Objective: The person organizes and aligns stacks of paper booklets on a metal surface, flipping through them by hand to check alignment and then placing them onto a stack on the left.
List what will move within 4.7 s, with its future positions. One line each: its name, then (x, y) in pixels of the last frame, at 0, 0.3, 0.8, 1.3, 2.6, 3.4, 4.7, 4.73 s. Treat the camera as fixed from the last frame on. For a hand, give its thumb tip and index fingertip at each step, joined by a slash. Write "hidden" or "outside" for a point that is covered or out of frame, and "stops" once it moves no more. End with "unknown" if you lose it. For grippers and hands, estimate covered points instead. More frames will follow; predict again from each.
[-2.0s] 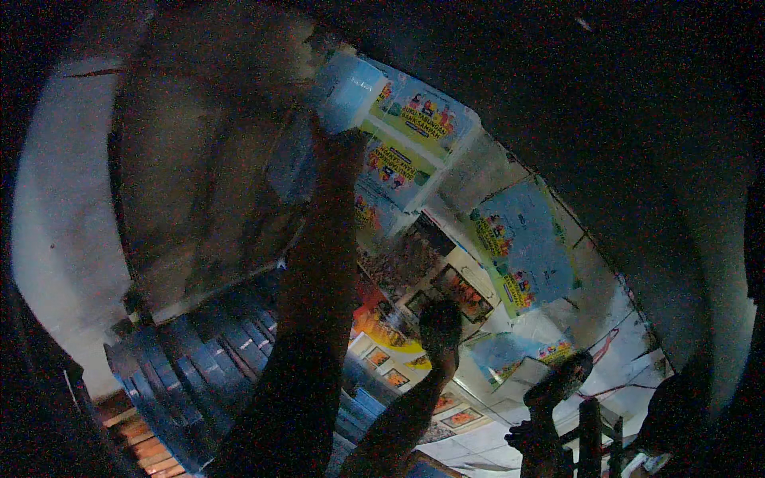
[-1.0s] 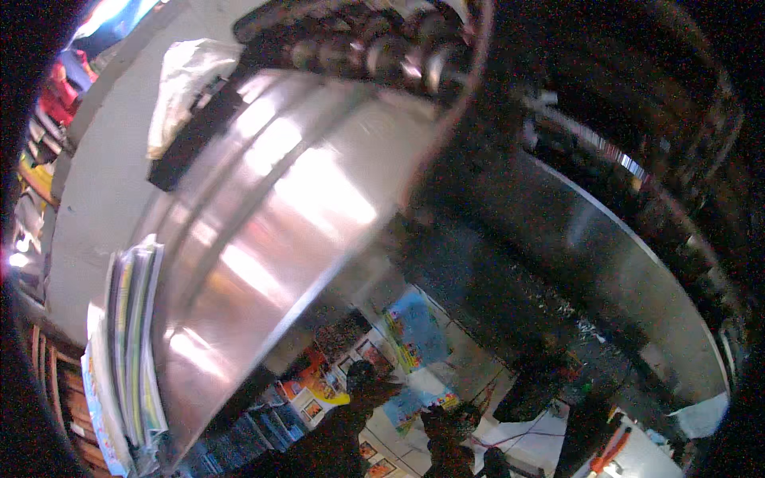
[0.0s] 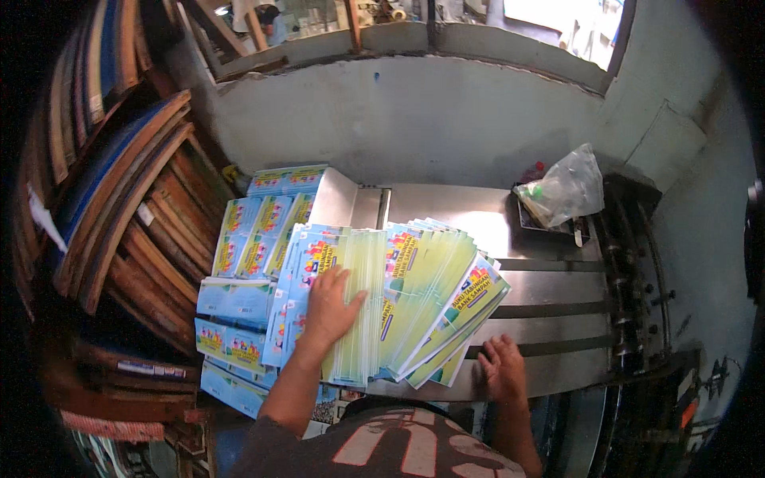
stack of blue and green booklets: (440, 301) (438, 301) (425, 294) (499, 313) (549, 319) (601, 339) (574, 342) (573, 341)
left hand: (365, 292)/(349, 270) (410, 267)/(388, 248) (403, 273)/(388, 252) (480, 298)/(468, 276) (485, 300)/(474, 304) (535, 328)/(531, 301) (404, 263)/(406, 269) (397, 258)/(402, 264)
right hand: (490, 343)/(497, 330) (459, 309)/(466, 305) (437, 295)/(433, 288) (518, 320)/(517, 308) (560, 350)/(561, 336) (618, 360)/(620, 344) (594, 364)/(597, 342) (595, 364)/(597, 341)

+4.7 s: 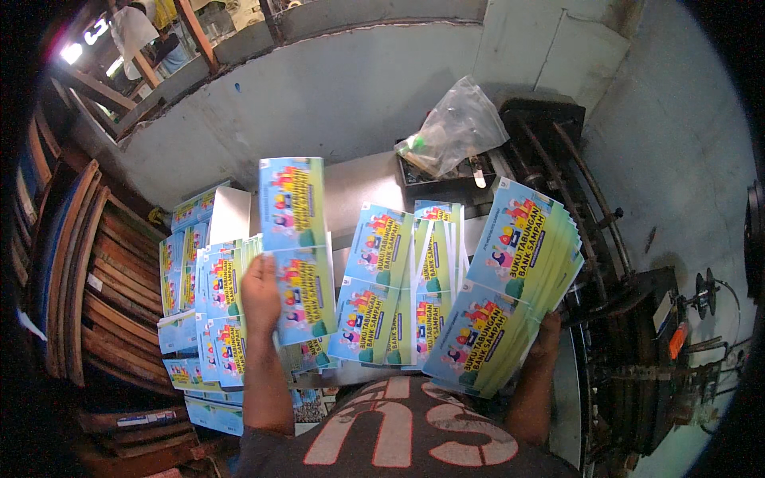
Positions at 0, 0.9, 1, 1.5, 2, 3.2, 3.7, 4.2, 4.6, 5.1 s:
stack of blue and green booklets: (508, 293) (491, 290) (478, 283) (472, 285) (507, 291) (519, 282) (470, 284) (464, 283) (470, 287) (452, 265)
single blue and green booklet: (296, 251) (314, 292) stops
single blue and green booklet: hidden (408, 270) (388, 261) (378, 265) hidden hidden hidden hidden hidden hidden
single blue and green booklet: hidden hidden hidden hidden (364, 268) (300, 231) hidden hidden hidden hidden
left hand: (274, 257)/(286, 260) (380, 290)/(388, 296) (350, 277)/(364, 289) (414, 293)/(410, 285) (337, 276)/(341, 282) (280, 241)/(289, 256) (402, 278)/(398, 262) (393, 275)/(395, 273) (342, 240)/(352, 238) (440, 287)/(427, 260)
right hand: (538, 313)/(538, 287) (502, 296)/(493, 280) (507, 296)/(500, 281) (513, 293)/(502, 281) (536, 294)/(518, 283) (540, 289)/(532, 276) (494, 292)/(488, 277) (487, 298)/(484, 281) (494, 293)/(479, 280) (455, 294)/(466, 265)

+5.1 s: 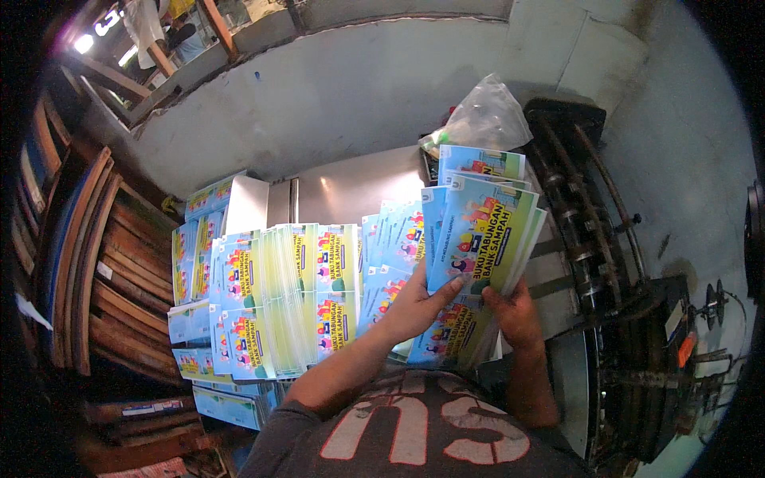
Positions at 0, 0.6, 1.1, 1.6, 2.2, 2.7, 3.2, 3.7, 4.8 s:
stack of blue and green booklets: (476, 263) (434, 282) (446, 281) (462, 283) (468, 317) (463, 303) (504, 309) (461, 317) (462, 338)
left hand: (465, 284)/(452, 257) (402, 255)/(378, 250) (453, 277)/(434, 255) (420, 331)/(409, 248) (437, 342)/(417, 260) (438, 337)/(427, 264) (441, 337)/(447, 285) (433, 342)/(441, 303) (360, 359)/(354, 315)
right hand: (478, 292)/(489, 264) (457, 292)/(489, 269) (453, 293)/(481, 264) (515, 321)/(500, 288) (521, 325)/(512, 289) (476, 369)/(493, 256) (581, 273)/(571, 254) (503, 335)/(491, 289) (550, 347)/(530, 296)

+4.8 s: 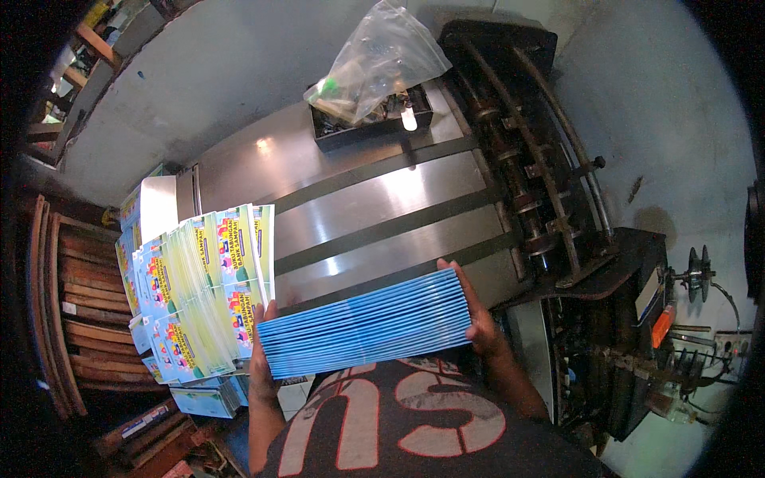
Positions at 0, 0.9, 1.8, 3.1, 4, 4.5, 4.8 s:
stack of blue and green booklets: (365, 325) (356, 313) (393, 293) (398, 294) (406, 282) (389, 286) (383, 281)
left hand: (261, 358)/(260, 305) (304, 343)/(276, 313) (338, 287)/(325, 278) (347, 333)/(298, 275) (345, 309)/(344, 277) (328, 321)/(289, 272) (323, 304)/(293, 267)
right hand: (472, 335)/(453, 262) (421, 331)/(437, 258) (348, 281)/(353, 224) (445, 312)/(436, 279) (480, 298)/(476, 260) (467, 311)/(498, 249) (468, 300)/(484, 256)

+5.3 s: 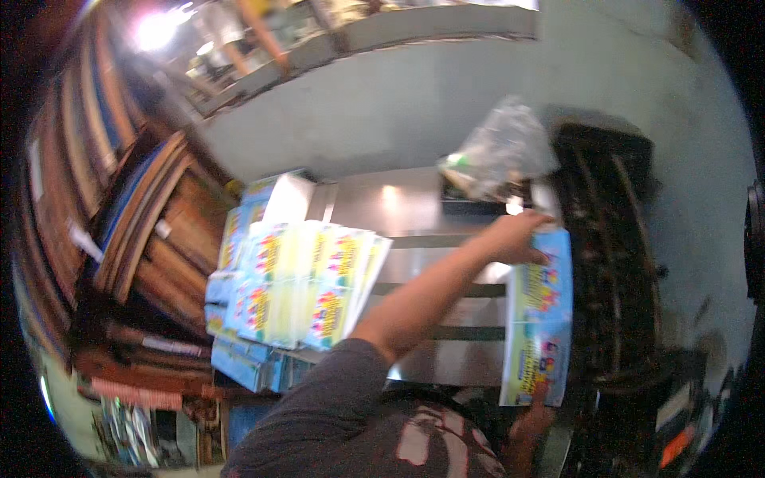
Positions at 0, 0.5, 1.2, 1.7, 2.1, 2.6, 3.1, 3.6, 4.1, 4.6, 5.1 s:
stack of blue and green booklets: (538, 317) (538, 317) (516, 314) (521, 314) (535, 309) (526, 304) (458, 296) (466, 303) (460, 297) (455, 323) (524, 312)
left hand: (540, 265)/(543, 225) (292, 268)/(274, 258) (309, 304)/(301, 283) (477, 321)/(474, 297) (508, 321)/(499, 297) (505, 314)/(504, 298) (393, 309)/(391, 256) (403, 304)/(410, 268) (401, 294)/(399, 266) (412, 293)/(420, 260) (513, 256)/(517, 232)
right hand: (541, 382)/(543, 380) (530, 401)/(520, 407) (458, 322)/(488, 298) (500, 317)/(550, 298) (531, 314)/(563, 293) (523, 311)/(556, 289) (466, 324)/(458, 268) (530, 349)/(559, 290) (504, 344)/(539, 309) (482, 378)/(523, 366) (516, 375)/(524, 371)

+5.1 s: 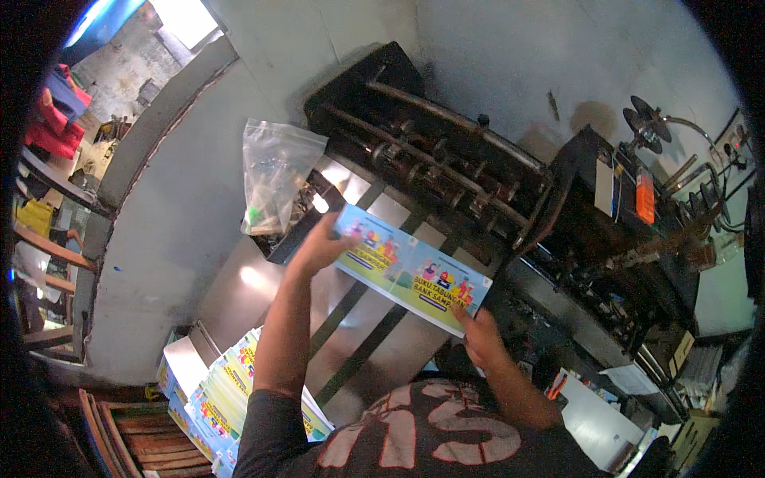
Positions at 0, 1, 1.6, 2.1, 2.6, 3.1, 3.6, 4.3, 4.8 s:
fanned pile of blue and green booklets: (233, 400) (233, 400) (251, 422) (256, 409) (198, 440) (198, 440) (198, 440) (198, 440) (240, 425)
thin bunch of blue and green booklets: hidden hidden hidden (273, 415) (218, 437) (191, 445) (268, 387) (278, 383) (312, 362)
left hand: (358, 244)/(344, 223) (262, 366)/(238, 359) (244, 452)/(242, 450) (270, 434)/(279, 426) (227, 465)/(236, 454) (199, 464)/(193, 450) (257, 423)/(266, 421) (253, 427)/(255, 418) (266, 412)/(274, 404)
right hand: (456, 314)/(459, 303) (394, 277)/(397, 228) (310, 396)/(295, 362) (320, 362)/(312, 332) (280, 388)/(272, 351) (283, 359)/(274, 352) (282, 344)/(266, 355) (273, 374)/(264, 361) (309, 357)/(303, 342)

